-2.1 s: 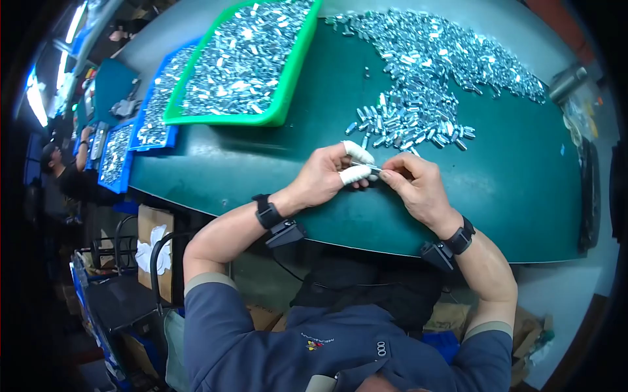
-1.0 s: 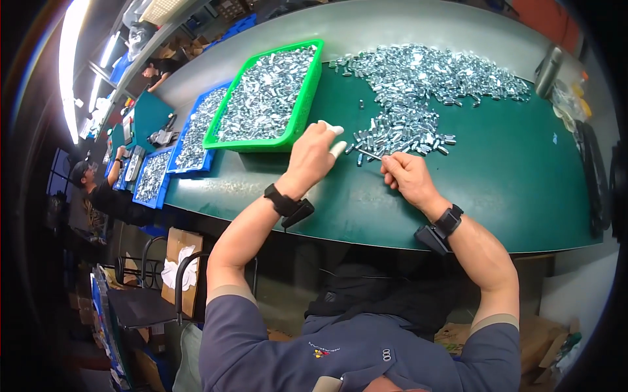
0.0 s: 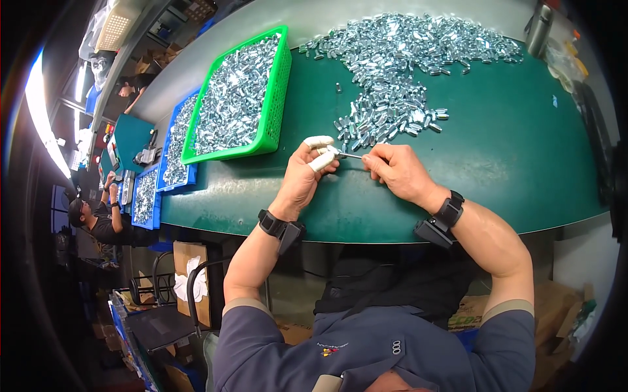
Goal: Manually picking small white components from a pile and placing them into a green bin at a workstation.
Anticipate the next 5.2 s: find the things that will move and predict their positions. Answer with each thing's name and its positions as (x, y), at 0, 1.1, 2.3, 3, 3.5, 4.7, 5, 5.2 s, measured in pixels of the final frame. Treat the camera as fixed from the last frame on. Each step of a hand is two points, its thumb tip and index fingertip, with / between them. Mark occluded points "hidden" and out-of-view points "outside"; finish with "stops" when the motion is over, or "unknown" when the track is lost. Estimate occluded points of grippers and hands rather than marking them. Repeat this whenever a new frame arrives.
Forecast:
small silver metal sleeve: (334, 151) (335, 165) hidden hidden hidden hidden hidden hidden
small silver metal sleeve: hidden hidden (328, 125) (342, 151) (345, 157) hidden hidden hidden
left hand: (329, 153)/(328, 141) (345, 167)/(346, 159) (326, 129)/(327, 121) (345, 157)/(343, 148) (350, 163)/(349, 155) (338, 151)/(335, 144) (327, 147)/(327, 137) (327, 151)/(327, 142)

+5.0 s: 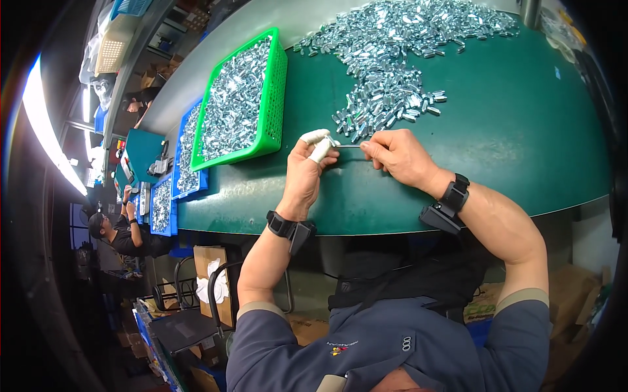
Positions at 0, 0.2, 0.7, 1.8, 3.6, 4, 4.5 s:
thin metal rod: (351, 144) (351, 147) (355, 147) (353, 135) (359, 130) (355, 141) hidden
small silver metal sleeve: (333, 141) (338, 145) (345, 148) hidden hidden hidden hidden
left hand: (327, 142)/(327, 132) (328, 146)/(327, 137) (351, 152)/(347, 142) (332, 143)/(331, 133) (331, 125)/(334, 111) (331, 133)/(331, 126) (327, 141)/(326, 132)

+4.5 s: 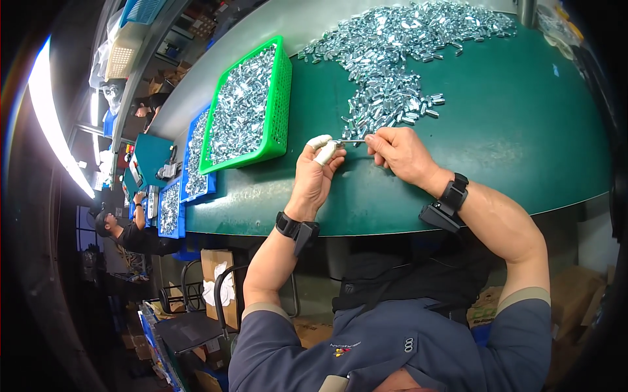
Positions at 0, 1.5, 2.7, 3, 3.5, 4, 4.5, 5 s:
thin metal rod: hidden (361, 148) (364, 128) (357, 145) (359, 157) (357, 160) (357, 126) (357, 142)
small silver metal sleeve: hidden hidden hidden (335, 152) (349, 161) (351, 162) (284, 125) hidden
left hand: (330, 145)/(330, 136) (350, 154)/(349, 143) (345, 144)/(345, 128) (334, 158)/(330, 148) (348, 164)/(347, 156) (352, 166)/(350, 157) (281, 133)/(279, 122) (341, 155)/(339, 146)

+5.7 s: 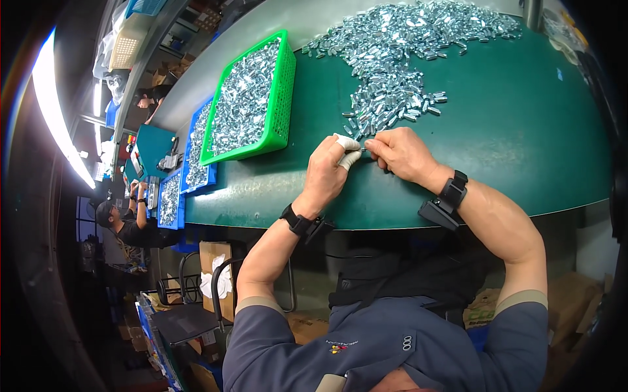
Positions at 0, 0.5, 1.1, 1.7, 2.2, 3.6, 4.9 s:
thin metal rod: (362, 149) (363, 121) (360, 135) (360, 143) (355, 148) (358, 139) (363, 118)
small silver metal sleeve: hidden hidden (344, 137) (348, 146) (343, 151) hidden hidden
left hand: (356, 154)/(354, 147) (278, 133)/(274, 122) (342, 143)/(341, 134) (349, 151)/(348, 145) (341, 153)/(340, 145) (340, 148)/(338, 141) (340, 121)/(339, 110)
right hand: (368, 143)/(377, 160) (376, 118)/(379, 139) (372, 129)/(379, 146) (368, 136)/(376, 153) (364, 136)/(370, 158) (371, 135)/(376, 147) (378, 114)/(378, 133)

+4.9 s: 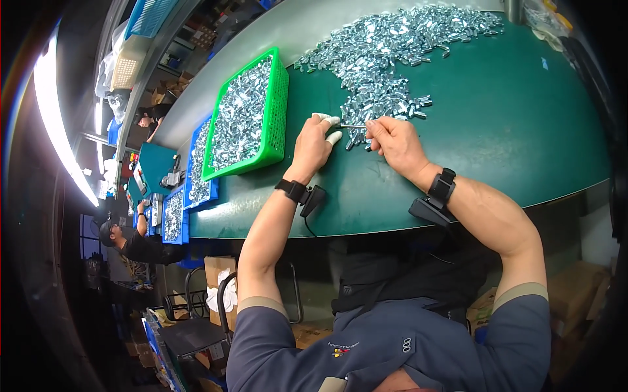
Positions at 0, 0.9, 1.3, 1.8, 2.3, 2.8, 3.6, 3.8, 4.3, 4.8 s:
thin metal rod: (354, 126) (356, 146) (356, 150) (362, 118) (352, 143) (355, 152) (353, 149) (415, 84) (400, 112) (399, 123)
small silver metal sleeve: hidden hidden hidden hidden (337, 147) (349, 154) hidden hidden hidden hidden
left hand: (334, 132)/(332, 121) (348, 152)/(347, 144) (348, 155)/(346, 148) (306, 139)/(300, 128) (339, 154)/(335, 148) (351, 159)/(349, 152) (329, 140)/(323, 120) (359, 137)/(352, 118) (344, 153)/(340, 139) (332, 171)/(327, 159)
right hand: (367, 122)/(370, 140) (361, 139)/(369, 156) (359, 141)/(368, 161) (376, 112)/(374, 133) (362, 136)/(370, 151) (357, 144)/(367, 164) (363, 142)/(367, 156) (421, 88)/(419, 97) (408, 111)/(415, 111) (409, 125)/(411, 122)

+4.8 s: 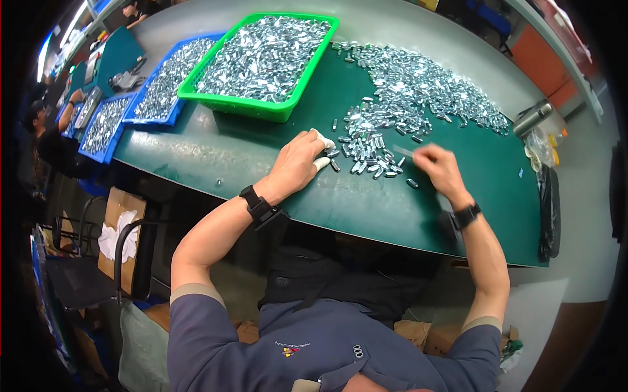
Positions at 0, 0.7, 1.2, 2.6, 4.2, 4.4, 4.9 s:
thin metal rod: (404, 152) (365, 149) (347, 162) (336, 171) (340, 165) (339, 168) (354, 146)
small silver metal sleeve: hidden hidden hidden hidden (325, 164) (331, 166) (300, 100)
left hand: (327, 160)/(330, 147) (318, 173)/(318, 159) (313, 181)/(312, 168) (314, 171)/(315, 163) (317, 165)/(317, 157) (328, 167)/(327, 159) (295, 102)/(293, 92)
right hand: (414, 159)/(414, 157) (375, 157)/(375, 154) (359, 166)/(360, 163) (349, 170)/(350, 180) (353, 162)/(351, 171) (347, 166)/(347, 181) (362, 151)/(356, 166)

